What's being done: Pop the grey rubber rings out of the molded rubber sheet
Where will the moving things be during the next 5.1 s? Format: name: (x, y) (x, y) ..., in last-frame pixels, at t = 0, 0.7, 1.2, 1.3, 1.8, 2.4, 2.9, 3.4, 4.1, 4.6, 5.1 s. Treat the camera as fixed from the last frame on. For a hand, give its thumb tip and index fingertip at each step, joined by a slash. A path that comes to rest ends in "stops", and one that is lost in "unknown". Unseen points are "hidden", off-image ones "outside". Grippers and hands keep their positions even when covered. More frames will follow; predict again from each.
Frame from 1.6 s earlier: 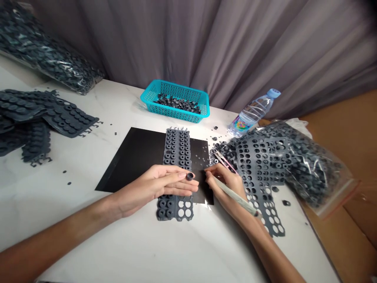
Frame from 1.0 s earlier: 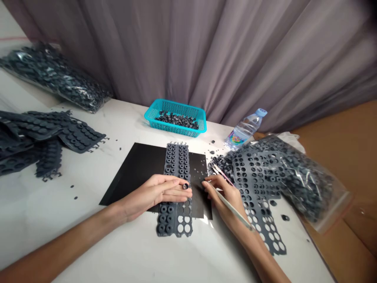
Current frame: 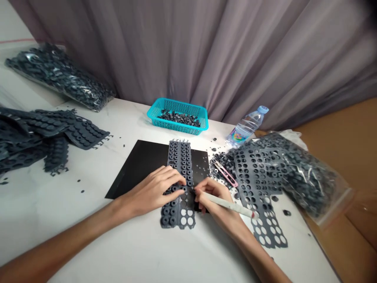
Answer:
white pen-shaped craft knife: (223, 203) (219, 205) (217, 206) (217, 207) (220, 200) (218, 201) (216, 203) (222, 201) (217, 203) stops
left hand: (183, 189)/(184, 186) (183, 194)/(186, 188) (180, 190)/(185, 192) (181, 190)/(185, 192) (184, 189)/(188, 191) (183, 191)/(187, 191) (184, 190)/(188, 194) (183, 189)/(189, 187) stops

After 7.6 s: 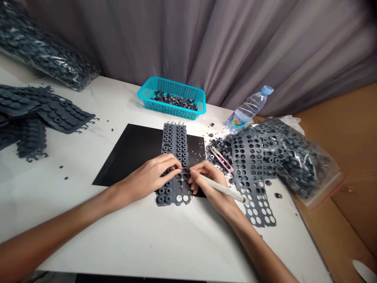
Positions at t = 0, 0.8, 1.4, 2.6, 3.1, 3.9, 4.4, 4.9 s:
white pen-shaped craft knife: (216, 186) (210, 191) (208, 187) (209, 183) (208, 184) (210, 184) (220, 183) (219, 186)
small grey rubber ring: hidden hidden hidden hidden (178, 167) (168, 144) (177, 165) (178, 168)
left hand: (180, 170)/(181, 172) (174, 167)/(182, 166) (173, 166)/(183, 166) (175, 166)/(179, 167) (174, 166)/(180, 167) (168, 141)/(168, 143) (175, 158)/(182, 163) (176, 166)/(186, 166)
right hand: (190, 171)/(191, 173) (187, 172)/(187, 172) (184, 171)/(185, 174) (185, 169)/(187, 174) (184, 170)/(186, 175) (186, 169)/(189, 175) (197, 163)/(198, 169) (195, 165)/(195, 170)

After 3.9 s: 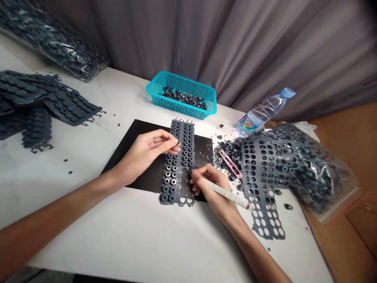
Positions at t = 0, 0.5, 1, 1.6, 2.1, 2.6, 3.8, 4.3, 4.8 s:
white pen-shaped craft knife: (220, 190) (231, 191) (230, 194) (235, 193) (241, 195) (235, 193) (220, 182) stops
small grey rubber ring: (178, 145) (185, 168) (188, 172) (192, 177) hidden hidden hidden hidden hidden
left hand: (179, 142)/(178, 144) (185, 161)/(191, 165) (186, 169)/(196, 170) (193, 183)/(199, 173) (208, 102)/(210, 96) (191, 176)/(193, 162) (181, 172)/(188, 166) stops
right hand: (195, 172)/(196, 179) (206, 166)/(206, 173) (204, 169)/(204, 174) (211, 168)/(210, 170) (221, 170)/(215, 177) (212, 172)/(209, 174) (194, 171)/(194, 172) stops

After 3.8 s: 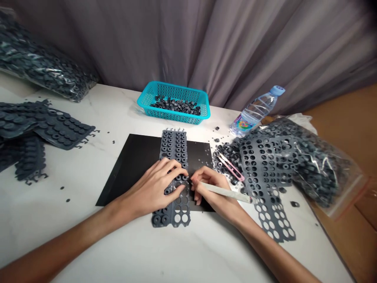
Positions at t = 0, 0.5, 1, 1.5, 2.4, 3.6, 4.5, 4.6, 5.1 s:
white pen-shaped craft knife: (220, 190) (219, 192) (219, 192) (218, 194) (217, 196) (221, 191) (232, 188) (234, 185) (227, 191)
small grey rubber ring: (185, 178) (185, 178) (185, 178) (185, 178) (189, 178) (188, 179) (182, 172) (183, 176) (189, 183)
left hand: (181, 184)/(187, 177) (182, 185)/(185, 177) (182, 185)/(185, 177) (182, 184)/(185, 177) (179, 180)/(186, 182) (183, 179)/(186, 178) (182, 168)/(185, 169) (184, 171)/(189, 173) (188, 177)/(194, 180)
right hand: (193, 182)/(194, 183) (193, 180)/(193, 183) (192, 180)/(193, 183) (192, 182)/(194, 185) (192, 184)/(196, 188) (195, 182)/(197, 183) (204, 167)/(206, 170) (206, 166)/(208, 169) (203, 168)/(202, 170)

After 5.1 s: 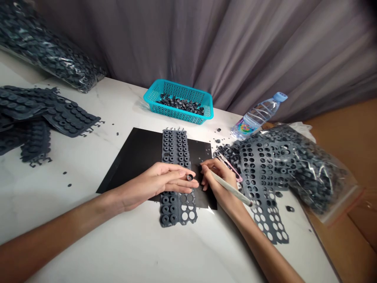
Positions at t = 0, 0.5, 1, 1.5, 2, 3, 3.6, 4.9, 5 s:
white pen-shaped craft knife: (227, 186) (226, 187) (226, 186) (225, 187) (225, 188) (223, 188) (198, 194) stops
small grey rubber ring: (189, 178) (190, 179) (192, 181) (191, 178) (191, 179) (193, 174) (192, 174) (192, 170) (192, 169)
right hand: (204, 166)/(202, 168) (204, 165)/(200, 167) (203, 166)/(201, 167) (202, 167)/(201, 167) (202, 167)/(200, 167) (201, 167)/(199, 167) (210, 168)/(205, 157) (226, 161)/(226, 152) (219, 165)/(216, 157)

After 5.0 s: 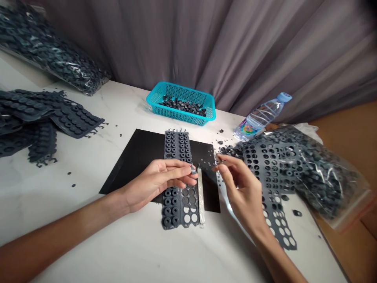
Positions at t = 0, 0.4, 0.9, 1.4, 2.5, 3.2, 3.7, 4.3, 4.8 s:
pink-handled thread snips: (229, 169) (212, 177) (208, 176) (207, 177) (212, 174) (222, 165) (222, 165) (215, 167) (216, 166)
right hand: (221, 166)/(219, 158) (208, 181)/(204, 166) (208, 180)/(201, 165) (208, 181)/(201, 166) (212, 179)/(206, 163) (221, 167)/(216, 155) (220, 163)/(217, 155) (212, 167)/(209, 163) (213, 166)/(210, 162)

